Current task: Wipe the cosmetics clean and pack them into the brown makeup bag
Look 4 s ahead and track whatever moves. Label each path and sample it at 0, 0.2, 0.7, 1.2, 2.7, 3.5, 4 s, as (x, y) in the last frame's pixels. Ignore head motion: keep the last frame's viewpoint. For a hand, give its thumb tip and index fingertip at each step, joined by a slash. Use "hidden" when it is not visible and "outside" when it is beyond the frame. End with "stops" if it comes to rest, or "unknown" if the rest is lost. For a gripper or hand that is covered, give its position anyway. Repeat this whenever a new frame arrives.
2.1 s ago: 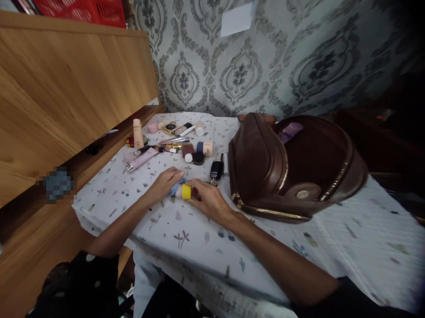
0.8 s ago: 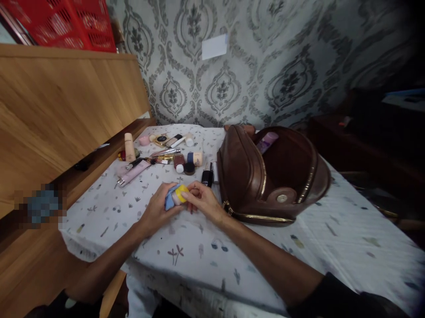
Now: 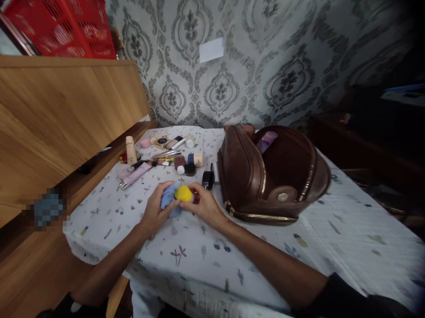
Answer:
small jar with yellow lid: (185, 194) (185, 200) (183, 200) (182, 203) (181, 197) (191, 190) (221, 169)
blue cloth: (169, 199) (173, 205) (170, 202) (170, 211) (170, 210) (182, 201) (203, 189)
left hand: (177, 198)/(174, 186) (181, 202)/(184, 190) (178, 199)/(180, 187) (180, 196)/(180, 200) (178, 196)/(178, 191) (189, 185)/(187, 183) (218, 162)/(213, 176)
right hand: (178, 203)/(185, 195) (179, 208)/(179, 197) (177, 209)/(178, 195) (180, 214)/(180, 194) (175, 206)/(179, 188) (180, 198)/(187, 182) (209, 179)/(217, 161)

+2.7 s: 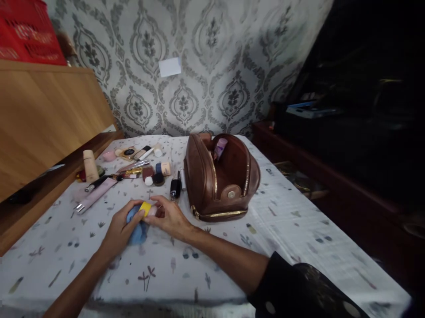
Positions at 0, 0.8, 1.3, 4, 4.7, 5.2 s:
small jar with yellow lid: (148, 209) (155, 201) (176, 177) hidden hidden hidden
blue cloth: (136, 227) (147, 214) (161, 199) (195, 197) stops
left hand: (143, 210)/(144, 204) (152, 197)/(153, 194) (171, 172)/(173, 184) (206, 190)/(213, 174) stops
right hand: (141, 221)/(146, 200) (145, 212)/(151, 193) (168, 189)/(173, 170) unknown

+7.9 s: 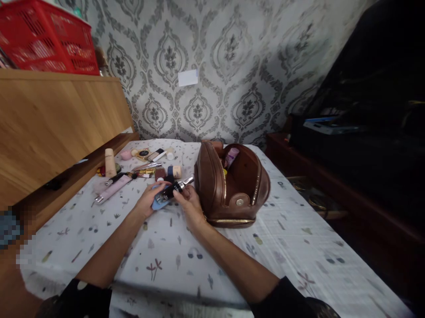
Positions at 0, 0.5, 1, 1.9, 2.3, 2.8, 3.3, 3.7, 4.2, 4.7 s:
blue cloth: (159, 201) (163, 203) (153, 200) (164, 203) (165, 194) (156, 199) (155, 202) (155, 200) (167, 207) (171, 210)
dark bottle with silver cap: (172, 190) (173, 191) (164, 192) (173, 202) (176, 207) (166, 197) (166, 199) (165, 201) (178, 184) (195, 193)
left hand: (168, 184)/(170, 184) (169, 183)/(171, 185) (155, 175)/(158, 186) (169, 182)/(171, 190) (180, 192)/(180, 187) (162, 178)/(164, 184) (161, 180)/(167, 186) (160, 178)/(166, 186) (175, 194)/(176, 187) (176, 199)/(177, 187)

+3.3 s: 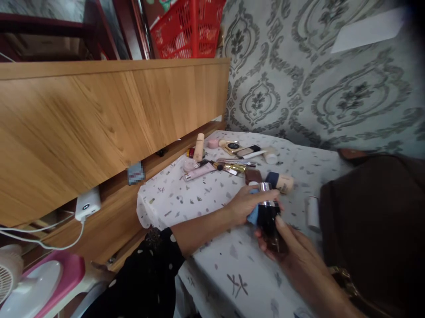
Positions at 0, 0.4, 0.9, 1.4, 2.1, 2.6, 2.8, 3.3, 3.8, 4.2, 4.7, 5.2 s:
blue cloth: (254, 212) (257, 211) (274, 229) (282, 239) outside (416, 251) (413, 249) (408, 247) (405, 247) (404, 247) (394, 244) (277, 193)
dark bottle with silver cap: (274, 218) (272, 221) (300, 207) (387, 255) hidden outside outside outside outside outside outside outside
left hand: (280, 191)/(275, 200) (284, 190)/(276, 200) (301, 222)/(291, 209) (307, 232)/(294, 209) outside outside outside outside outside outside outside (298, 195)/(294, 196)

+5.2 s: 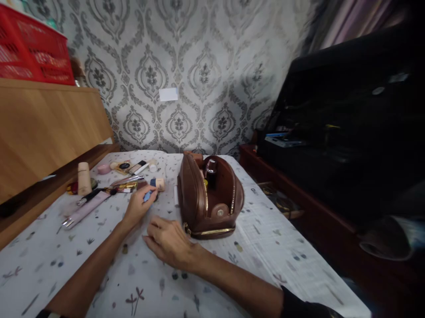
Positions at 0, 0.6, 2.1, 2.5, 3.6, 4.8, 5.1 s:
blue cloth: (147, 196) (133, 197) (148, 205) (140, 200) (138, 216) hidden hidden
reddish-brown bottle with white cap: (141, 185) (141, 185) (151, 209) (149, 205) (146, 217) (144, 216) (140, 215)
left hand: (156, 192)/(158, 193) (137, 192)/(138, 186) (151, 199)/(145, 199) (144, 190)/(146, 185) (148, 197)/(145, 206) (145, 198)/(140, 210) (134, 199)/(130, 212)
right hand: (143, 236)/(150, 240) (142, 232)/(139, 237) (151, 223)/(153, 200) (153, 220)/(152, 205) (150, 225)/(151, 220) (148, 220)/(151, 217) (148, 218)/(151, 213)

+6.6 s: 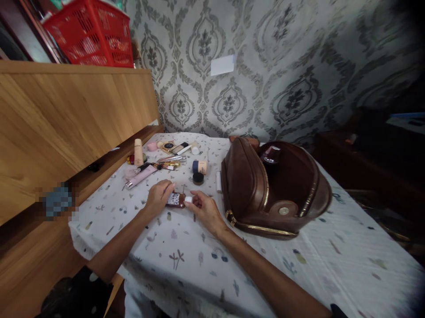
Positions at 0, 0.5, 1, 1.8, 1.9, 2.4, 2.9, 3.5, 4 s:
blue cloth: hidden hidden hidden hidden (177, 204) (187, 186) (180, 197) (183, 183) (181, 186)
reddish-brown bottle with white cap: (178, 200) (178, 202) (186, 196) (184, 198) (184, 201) (186, 209) (187, 203) (194, 200) (194, 199)
left hand: (174, 183)/(172, 194) (177, 183)/(174, 196) (183, 179)/(176, 189) (187, 178)/(181, 191) (187, 175)/(184, 188) (196, 181)/(195, 192) (186, 167)/(187, 183) (185, 160)/(190, 176) (192, 172)/(189, 185)
right hand: (186, 202)/(187, 196) (185, 202)/(188, 199) (192, 192)/(194, 191) (185, 198)/(186, 195) (188, 194)/(187, 194) (190, 192)/(189, 192) (188, 195)/(184, 194) (196, 187)/(189, 192) (190, 193)/(191, 189)

